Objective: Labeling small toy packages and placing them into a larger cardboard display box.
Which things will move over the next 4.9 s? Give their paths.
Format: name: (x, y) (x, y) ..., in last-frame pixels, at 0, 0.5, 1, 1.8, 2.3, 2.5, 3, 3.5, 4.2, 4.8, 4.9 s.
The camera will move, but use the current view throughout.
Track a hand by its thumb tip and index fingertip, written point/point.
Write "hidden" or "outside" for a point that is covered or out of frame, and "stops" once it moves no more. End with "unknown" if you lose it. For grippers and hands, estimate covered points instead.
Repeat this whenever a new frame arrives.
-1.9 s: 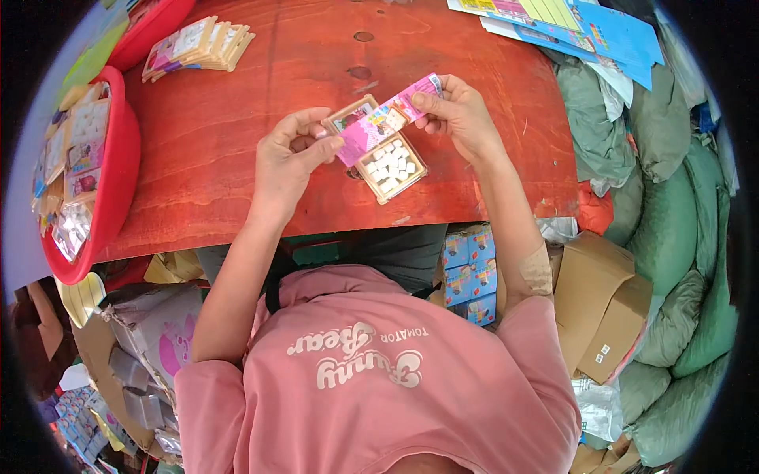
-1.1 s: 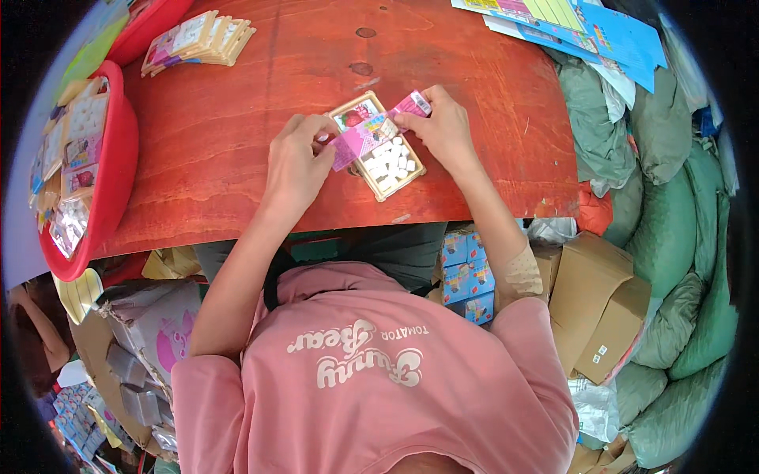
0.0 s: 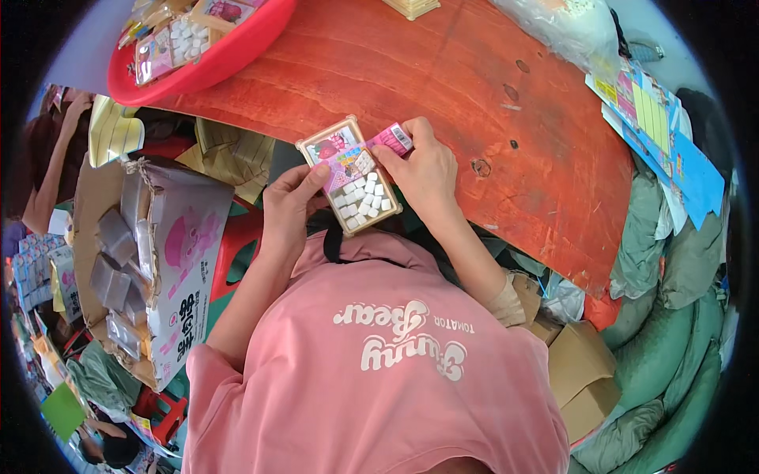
pink label strip: (352, 164) (342, 160) (305, 163) (294, 160) (299, 165) (302, 161) (336, 104) outside outside stops
tan toy package with white cubes: (349, 175) (357, 175) (312, 179) (302, 175) (304, 179) (304, 174) (345, 110) outside outside stops
left hand: (319, 167)/(325, 169) (317, 163)/(346, 154) (299, 160)/(325, 153) (295, 144)/(318, 133) (305, 157)/(323, 145) (302, 151)/(333, 139) (303, 96)/(325, 90) (351, 3)/(348, 8) outside (417, 58)/(415, 36) (408, 59)/(407, 38)
right hand: (377, 147)/(403, 135) (361, 145)/(359, 156) (318, 155)/(330, 159) (310, 163)/(333, 163) (319, 160)/(347, 150) (326, 148)/(350, 137) (401, 120)/(393, 97) outside outside (626, 131)/(624, 129) (622, 121)/(619, 119)

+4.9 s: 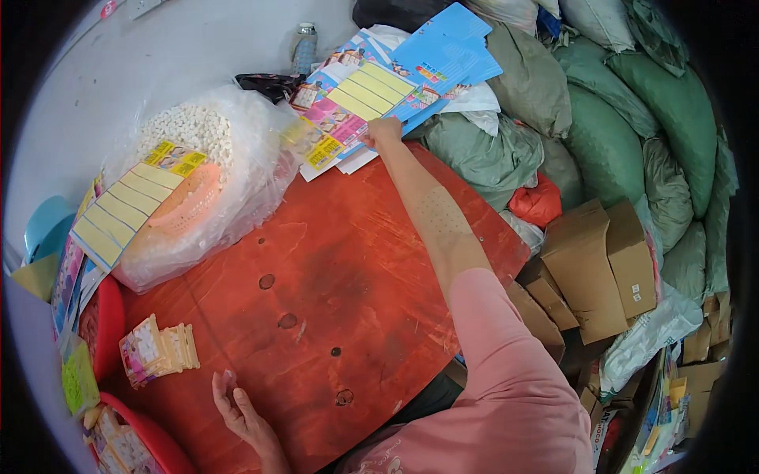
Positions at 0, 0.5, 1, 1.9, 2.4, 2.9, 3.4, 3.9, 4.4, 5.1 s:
yellow and pink sticker sheet: (353, 108) (343, 101) (324, 95) (153, 90) (131, 198) (146, 193) stops
blue cardboard display box: (429, 62) (429, 62) (429, 62) (429, 62) (429, 62) (405, 83) (474, 43) (361, 264) (327, 418) (328, 393)
left hand: (233, 392)/(215, 375) (242, 389)/(228, 373) (252, 387)/(241, 374) (262, 383)/(257, 373) (258, 386)/(256, 377) (260, 381)/(258, 374) (253, 377)/(251, 366) (321, 447)/(341, 331) (322, 408)/(269, 323) (279, 399)/(231, 359)
right hand: (368, 125)/(365, 127) (353, 114)/(354, 123) (335, 112)/(344, 118) (199, 41)/(212, 28) (171, 180)/(178, 163) (364, 125)/(373, 128) (479, 84)/(475, 83) (402, 184)/(376, 155) (299, 358)/(264, 323) (343, 352)/(355, 330)

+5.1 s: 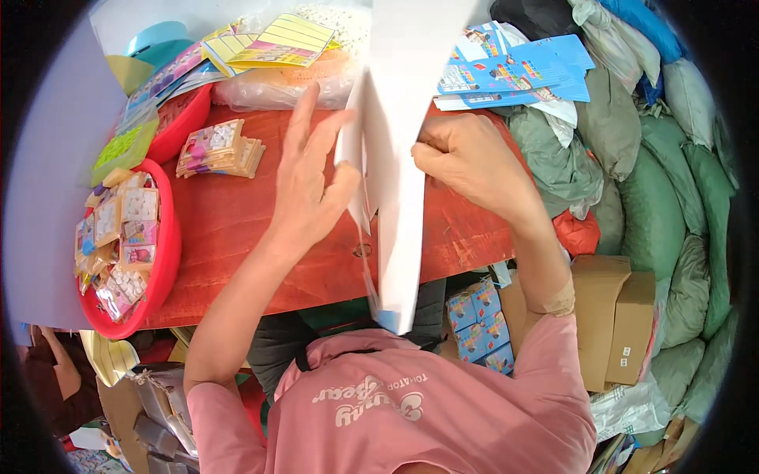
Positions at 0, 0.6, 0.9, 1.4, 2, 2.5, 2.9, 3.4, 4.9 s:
blue cardboard display box: (391, 166) (412, 138) (396, 147) (398, 178) (394, 183) (420, 146) (427, 158) (435, 171) (442, 177)
left hand: (345, 165)/(339, 114) (376, 232)/(329, 187) (367, 204)/(332, 196) (317, 123)/(315, 137) (288, 125)/(305, 125) (290, 151)/(310, 145) (279, 166)/(263, 148) (427, 231)/(423, 154) (422, 247)/(423, 209)
right hand: (415, 148)/(423, 152) (471, 92)/(480, 99) (476, 90)/(484, 102) (482, 98)/(494, 107) (419, 217)/(433, 225) (499, 115)/(492, 82) (471, 135)/(463, 132) (446, 179)/(453, 140) (467, 163)/(488, 143)

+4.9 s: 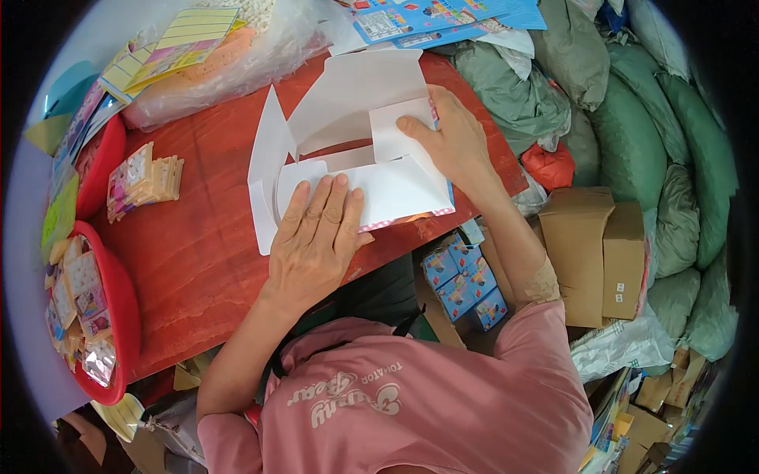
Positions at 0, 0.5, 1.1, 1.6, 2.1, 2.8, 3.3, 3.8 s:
blue cardboard display box: (356, 160) (363, 159) (355, 158) (368, 161) (373, 159) (382, 162) (384, 167) (387, 168)
left hand: (365, 235)/(353, 193) (370, 231)/(366, 191) (354, 227)/(343, 190) (361, 227)/(346, 186) (372, 225)/(345, 178) (374, 233)/(356, 187) (374, 236)/(355, 198) (361, 232)/(345, 196)
right hand: (402, 121)/(426, 91) (434, 76)/(453, 37) (366, 157)/(339, 149) (367, 163)/(355, 151) (369, 146)/(356, 137) (383, 124)/(365, 99) (362, 148)/(354, 100) (408, 144)/(405, 101)

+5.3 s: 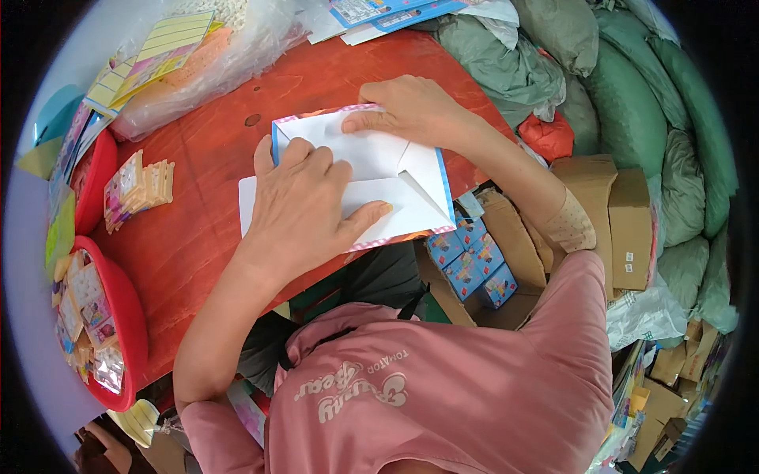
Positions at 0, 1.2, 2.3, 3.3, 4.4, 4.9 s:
pink label strip: (116, 191) (116, 191) (116, 191) (165, 212) hidden (291, 89)
tan toy package with white cubes: (123, 185) (123, 185) (123, 185) (174, 212) (219, 282) (307, 93)
stack of tan toy packages: (148, 187) (148, 187) (148, 187) (145, 200) (194, 260) (312, 99)
blue cardboard display box: (365, 178) (393, 172) (285, 137) (285, 137) (285, 137) (293, 153)
left hand: (377, 210)/(335, 178) (330, 192)/(304, 155) (287, 239)/(279, 223) (153, 211)/(162, 204) (221, 275)/(184, 227) (215, 87)/(220, 83)
right hand: (346, 138)/(379, 112) (434, 106)/(432, 101) (365, 138)/(376, 90) (169, 225)/(175, 196) (224, 289)/(198, 218) (284, 105)/(292, 90)

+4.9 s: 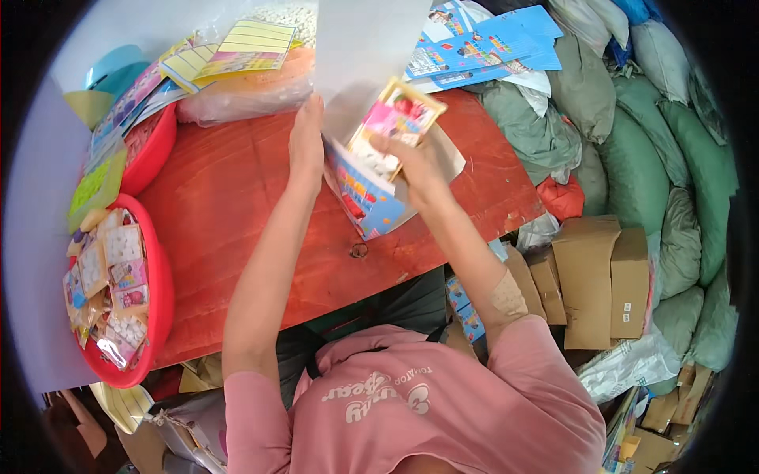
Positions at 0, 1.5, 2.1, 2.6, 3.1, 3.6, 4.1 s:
blue cardboard display box: (382, 175) (333, 200) stops
toy packages with blue label: (83, 278) hidden (91, 275) (65, 377) (70, 303) (75, 281) (92, 361)
toy package with pink label: (121, 339) (121, 339) (121, 339) (124, 342) (68, 264) (77, 247) (105, 245)
left hand: (316, 99)/(308, 98) (87, 272)/(78, 235) (98, 284)/(75, 263) (46, 376)/(44, 369) (50, 302)/(57, 291) (57, 270)/(67, 268) (66, 373)/(68, 355)
right hand: (377, 134)/(379, 123) (270, 225)/(271, 213) (130, 252)/(114, 255) (130, 340)/(115, 311) (61, 262)/(66, 256) (69, 247)/(75, 247) (95, 261)/(100, 243)

